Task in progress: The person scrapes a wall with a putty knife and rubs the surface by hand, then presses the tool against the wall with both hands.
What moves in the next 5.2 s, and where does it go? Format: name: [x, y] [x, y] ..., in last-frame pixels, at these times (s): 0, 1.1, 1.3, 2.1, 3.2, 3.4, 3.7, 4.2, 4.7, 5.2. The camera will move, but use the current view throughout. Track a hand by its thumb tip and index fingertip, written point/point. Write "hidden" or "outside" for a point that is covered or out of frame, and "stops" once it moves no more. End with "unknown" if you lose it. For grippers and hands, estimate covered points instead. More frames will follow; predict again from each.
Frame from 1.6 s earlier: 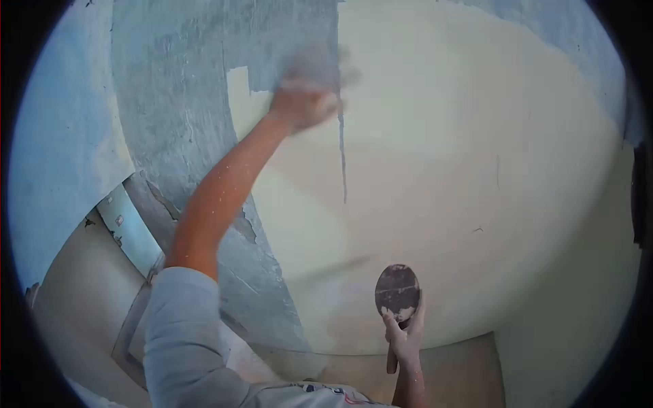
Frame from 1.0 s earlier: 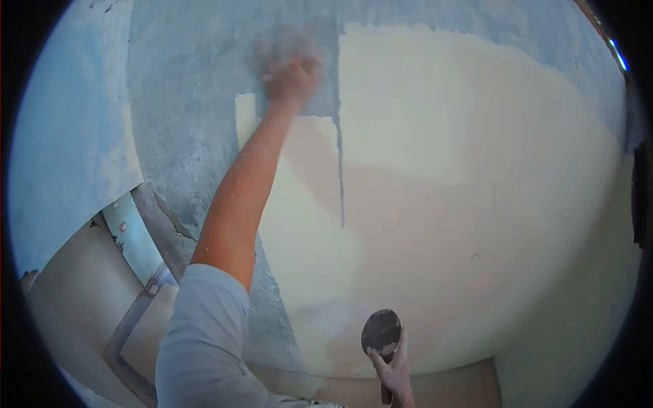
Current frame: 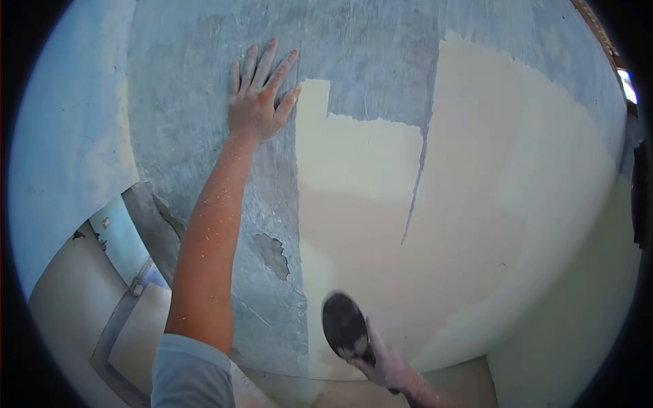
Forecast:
dark oval-bladed trowel: [344, 326] [329, 164] [329, 159] [324, 143] [320, 166] [323, 165] [324, 157] [320, 166] [326, 135] [328, 139]
left hand: [297, 88]/[296, 54] [294, 100]/[294, 64] [294, 101]/[294, 67] [292, 105]/[292, 70] [291, 104]/[290, 69] [291, 106]/[290, 70] [291, 105]/[291, 71] [290, 105]/[289, 70] [287, 110]/[285, 74] [271, 172]/[265, 141]
right hand: [353, 366]/[374, 321] [315, 208]/[371, 179] [314, 204]/[370, 176] [318, 182]/[379, 154] [306, 210]/[361, 181] [305, 209]/[357, 183] [304, 204]/[354, 182] [305, 209]/[358, 183] [313, 178]/[367, 149] [309, 187]/[360, 167]

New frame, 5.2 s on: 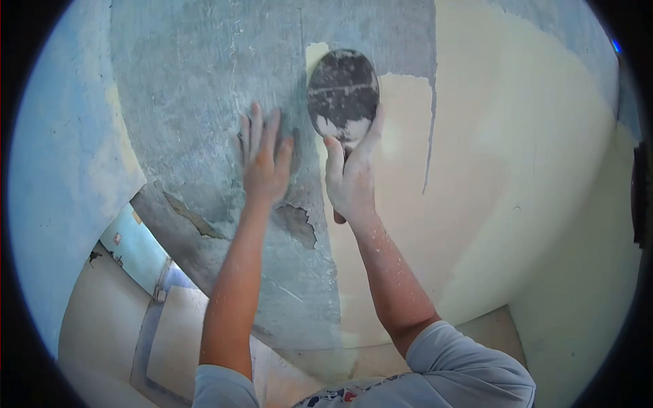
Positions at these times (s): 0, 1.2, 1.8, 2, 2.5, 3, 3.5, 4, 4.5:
dark oval-bladed trowel: [343, 98] [335, 114] [329, 104] [327, 94] [325, 86] [325, 100] [329, 104] stops
left hand: [288, 140]/[277, 111] [336, 185]/[343, 206] [327, 175]/[337, 197] [325, 167]/[335, 190] [321, 158]/[332, 182] [319, 172]/[328, 195] [325, 174]/[333, 198] stops
right hand: [333, 146]/[376, 121] [317, 137]/[324, 89] [313, 120]/[316, 77] [315, 110]/[317, 71] [311, 102]/[313, 61] [310, 119]/[313, 75] [313, 121]/[315, 78] [315, 121]/[317, 78] [313, 121]/[314, 84]

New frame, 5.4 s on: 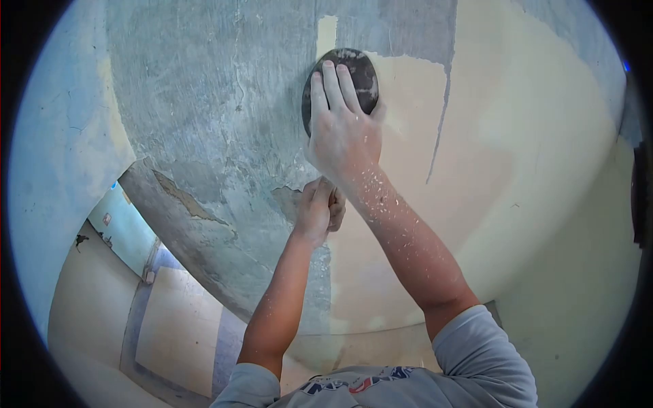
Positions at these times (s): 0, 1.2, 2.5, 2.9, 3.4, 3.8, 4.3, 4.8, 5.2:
dark oval-bladed trowel: [341, 100] [337, 91] [336, 62] [333, 69] [330, 80] [328, 94] [324, 95] [322, 95] [319, 79]
left hand: [326, 171]/[333, 199] [320, 162]/[330, 191] [318, 135]/[325, 169] [318, 144]/[324, 175] [313, 152]/[320, 184] [309, 166]/[317, 192] [307, 163]/[313, 197] [305, 167]/[311, 196] [302, 150]/[310, 181]
right hand: [321, 114]/[323, 78] [316, 102]/[319, 67] [316, 74]/[319, 38] [310, 79]/[313, 47] [308, 89]/[311, 56] [305, 107]/[308, 73] [301, 105]/[305, 74] [299, 108]/[300, 74] [296, 92]/[297, 58]

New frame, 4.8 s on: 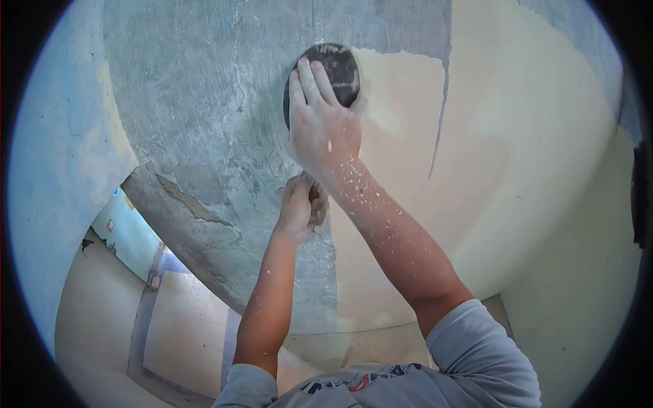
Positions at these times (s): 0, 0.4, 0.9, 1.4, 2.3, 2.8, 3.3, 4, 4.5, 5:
dark oval-bladed trowel: [322, 94] [319, 78] [304, 85] [239, 231] [222, 279] [297, 274] [357, 278] [404, 270] [396, 271] [414, 244]
left hand: [308, 165]/[315, 194] [305, 149]/[313, 179] [297, 154]/[302, 191] [259, 282]/[278, 301] [255, 318]/[270, 339] [303, 322]/[316, 340] [360, 321]/[369, 339] [397, 314]/[411, 325] [382, 315]/[394, 322] [402, 288]/[408, 300]
right hand: [300, 107]/[300, 73] [297, 92]/[297, 58] [273, 124]/[280, 73] [325, 43]/[329, 7] [405, 8]/outside [420, 312]/[419, 304] [442, 359]/[445, 354] [423, 324]/[425, 304] [391, 316]/[423, 280] [403, 280]/[445, 245]

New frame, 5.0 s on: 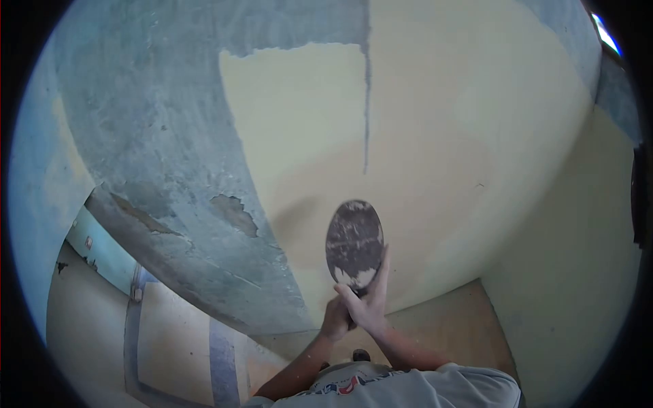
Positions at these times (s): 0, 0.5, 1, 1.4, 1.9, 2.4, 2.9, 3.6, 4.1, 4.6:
dark oval-bladed trowel: [355, 246] [380, 134] [369, 134] [367, 135] [372, 134] [371, 131] [372, 105] [366, 130] [368, 111] [363, 133]
left hand: [348, 292]/[358, 303] [366, 201]/[381, 208] [364, 196]/[381, 195] [365, 199]/[378, 197] [368, 197]/[382, 204] [368, 195]/[381, 203] [366, 175]/[379, 185] [359, 196]/[371, 202] [360, 178]/[373, 191] [355, 199]/[369, 210]
right hand: [340, 286]/[388, 246] [360, 178]/[422, 139] [360, 177]/[412, 135] [361, 179]/[408, 138] [363, 175]/[410, 137] [361, 171]/[409, 135] [360, 145]/[411, 112] [352, 169]/[404, 137] [353, 149]/[405, 118] [349, 172]/[401, 139]

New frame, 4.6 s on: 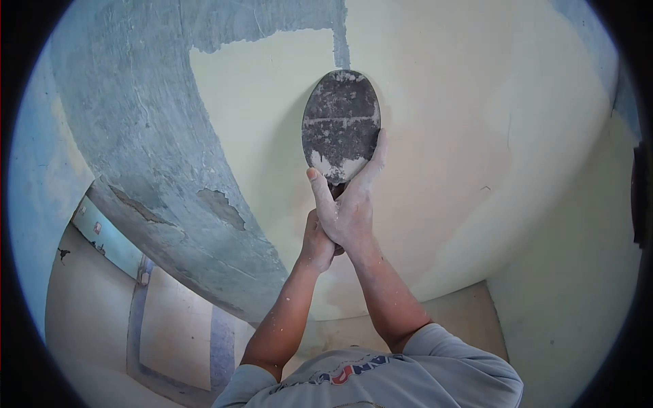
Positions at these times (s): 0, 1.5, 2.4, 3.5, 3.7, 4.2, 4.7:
dark oval-bladed trowel: [341, 128] [336, 128] [334, 121] [331, 99] [331, 121] [327, 124] [326, 66]
left hand: [332, 200]/[349, 212] [328, 199]/[345, 202] [325, 194]/[342, 200] [318, 175]/[333, 187] [321, 195]/[335, 203] [314, 198]/[330, 200] [309, 155]/[324, 166]
right hand: [317, 172]/[383, 135] [308, 172]/[379, 133] [307, 165]/[377, 127] [301, 141]/[381, 103] [302, 163]/[374, 127] [296, 166]/[375, 132] [291, 114]/[376, 75]

